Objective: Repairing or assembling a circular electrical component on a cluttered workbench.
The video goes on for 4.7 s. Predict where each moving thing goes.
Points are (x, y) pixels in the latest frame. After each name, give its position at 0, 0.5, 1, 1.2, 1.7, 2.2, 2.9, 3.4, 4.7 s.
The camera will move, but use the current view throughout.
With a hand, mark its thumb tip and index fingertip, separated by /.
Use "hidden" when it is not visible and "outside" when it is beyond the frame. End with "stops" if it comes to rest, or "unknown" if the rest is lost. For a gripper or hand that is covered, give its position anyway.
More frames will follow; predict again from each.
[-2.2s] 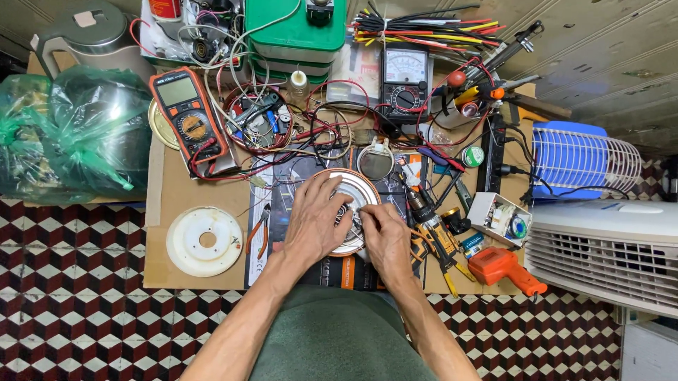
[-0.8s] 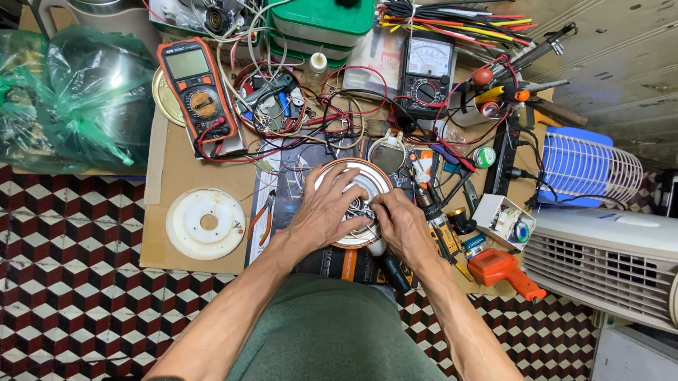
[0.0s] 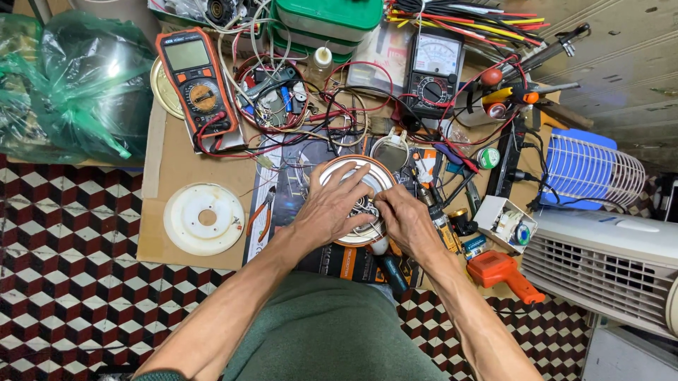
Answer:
upside-down electric kettle with orange rim: (354, 200) (354, 200) (353, 200) (354, 200) (354, 199) (355, 195) (362, 187) (341, 184) (345, 179)
left hand: (372, 221)/(369, 196) (372, 221)/(369, 195) (371, 222)/(368, 195) (372, 222)/(370, 193) (371, 219)/(369, 191) (370, 209)/(367, 197) (378, 209)/(382, 199) (361, 191)/(357, 187) (369, 194)/(365, 186)
right hand: (378, 205)/(377, 199) (377, 205)/(378, 201) (376, 205)/(377, 200) (378, 206)/(374, 197) (382, 206)/(383, 200) (378, 208)/(380, 202) (431, 235)/(432, 232) (481, 125)/(480, 117) (529, 122)/(512, 117)

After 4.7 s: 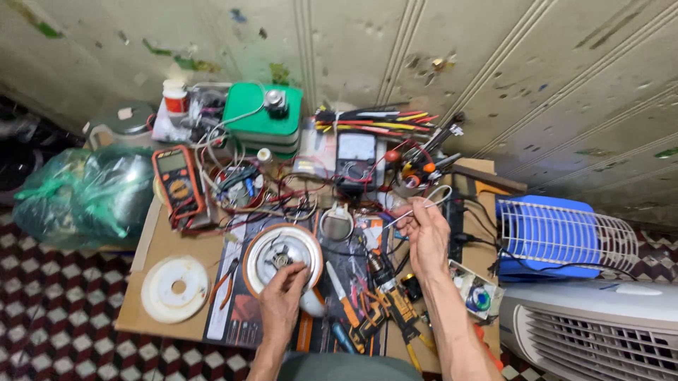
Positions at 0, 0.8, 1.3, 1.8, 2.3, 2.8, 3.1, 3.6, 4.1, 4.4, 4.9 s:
slim metal scissors: (420, 206) (337, 258) (336, 261) (333, 263) (328, 266) (327, 267) (329, 272) (331, 263) (322, 267) (329, 276) (331, 275)
right hand: (426, 201)/(416, 199) (317, 268)/(318, 264) (316, 272)/(316, 267) (314, 274)/(313, 270) (310, 277)/(310, 269) (314, 275)/(311, 270) (317, 279)/(312, 272) (319, 274)/(315, 270) (313, 276)/(311, 271) (316, 284)/(309, 278) (316, 282)/(311, 276)

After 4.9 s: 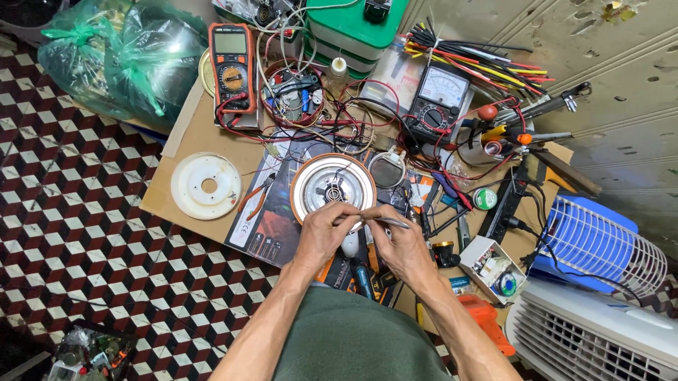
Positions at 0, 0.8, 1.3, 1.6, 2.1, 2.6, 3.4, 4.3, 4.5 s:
slim metal scissors: (388, 220) (397, 220) (394, 221) (391, 223) (385, 233) (382, 243) (398, 225) (408, 217) (409, 216)
right hand: (369, 223)/(365, 215) (376, 221)/(377, 214) (372, 224)/(373, 217) (370, 224)/(369, 215) (365, 227)/(366, 219) (366, 231)/(366, 223) (375, 226)/(377, 219) (384, 217)/(383, 213) (384, 217)/(383, 213)

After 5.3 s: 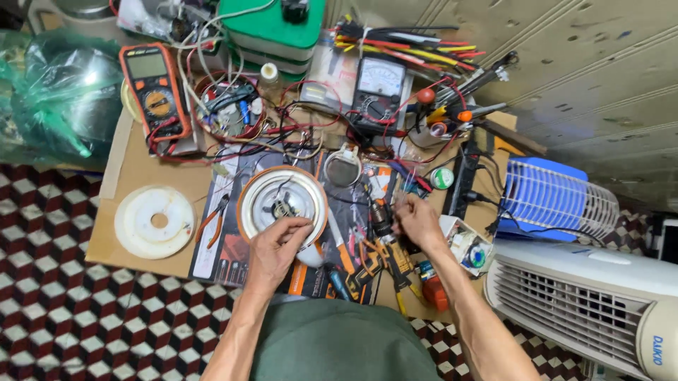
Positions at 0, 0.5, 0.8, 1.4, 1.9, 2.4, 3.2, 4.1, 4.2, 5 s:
upside-down electric kettle with orange rim: (282, 207) (284, 210) (283, 211) (285, 213) (284, 207) (282, 212) (283, 211) (272, 210) (270, 212) (264, 214)
slim metal scissors: (404, 198) (472, 135) (454, 147) (436, 152) (410, 149) (404, 144) hidden hidden hidden hidden
long-nose pliers with yellow-orange handles: (368, 257) (368, 257) (368, 257) (368, 257) (368, 257) (368, 257) (368, 257) (352, 239) (349, 239) (333, 264)
left hand: (306, 231)/(306, 225) (308, 230)/(308, 222) (308, 230)/(307, 222) (310, 234)/(309, 226) (307, 229)/(306, 218) (306, 235)/(307, 226) (307, 233)/(307, 223) (301, 232)/(297, 223) (300, 233)/(297, 226) (292, 236)/(290, 230)
right hand: (398, 210)/(395, 211) (463, 135)/(459, 136) (458, 147)/(461, 138) (435, 154)/(441, 154) (417, 155)/(417, 149) (405, 153)/(403, 148) (474, 148)/(475, 147) (340, 252)/(351, 240) (345, 252)/(354, 242) (328, 265)/(324, 277)

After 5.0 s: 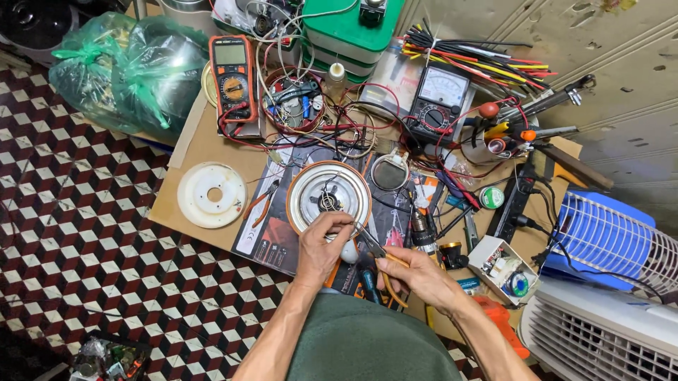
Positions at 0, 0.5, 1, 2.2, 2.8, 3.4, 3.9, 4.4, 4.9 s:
long-nose pliers with yellow-orange handles: (386, 260) (385, 258) (382, 256) (368, 260) stops
right hand: (381, 261)/(374, 272) (379, 257)/(375, 271) (377, 252)/(371, 265) (366, 260)/(361, 271) (365, 259)/(362, 273) (365, 260)/(359, 271) (368, 260)/(355, 261) stops

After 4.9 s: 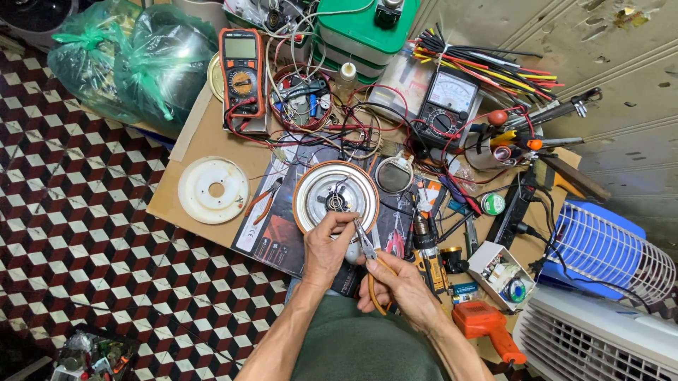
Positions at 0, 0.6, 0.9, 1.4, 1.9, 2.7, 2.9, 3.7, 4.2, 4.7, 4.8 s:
upside-down electric kettle with orange rim: (336, 200) (335, 200) (336, 199) (337, 200) (337, 202) (338, 203) (337, 201) (348, 197) (350, 203) (341, 208) (341, 208)
long-nose pliers with yellow-orange handles: (374, 261) (373, 262) (375, 262) (377, 263) (376, 263) (422, 251) stops
left hand: (353, 225)/(354, 216) (353, 225)/(355, 215) (353, 224)/(355, 215) (353, 225)/(356, 215) (354, 225)/(357, 217) (362, 224)/(358, 217) (360, 220)/(356, 217) (350, 207)/(342, 182) (350, 204)/(346, 190) (340, 209)/(335, 190) (340, 207)/(334, 189)
right hand: (372, 261)/(357, 264) (374, 261)/(359, 268) (375, 261)/(360, 267) (375, 261)/(364, 268) (373, 262)/(360, 269) (379, 233)/(381, 217) (358, 226)/(362, 211) (371, 202)/(370, 194) (371, 206)/(374, 202) (364, 217)/(365, 213) (363, 218)/(364, 214)

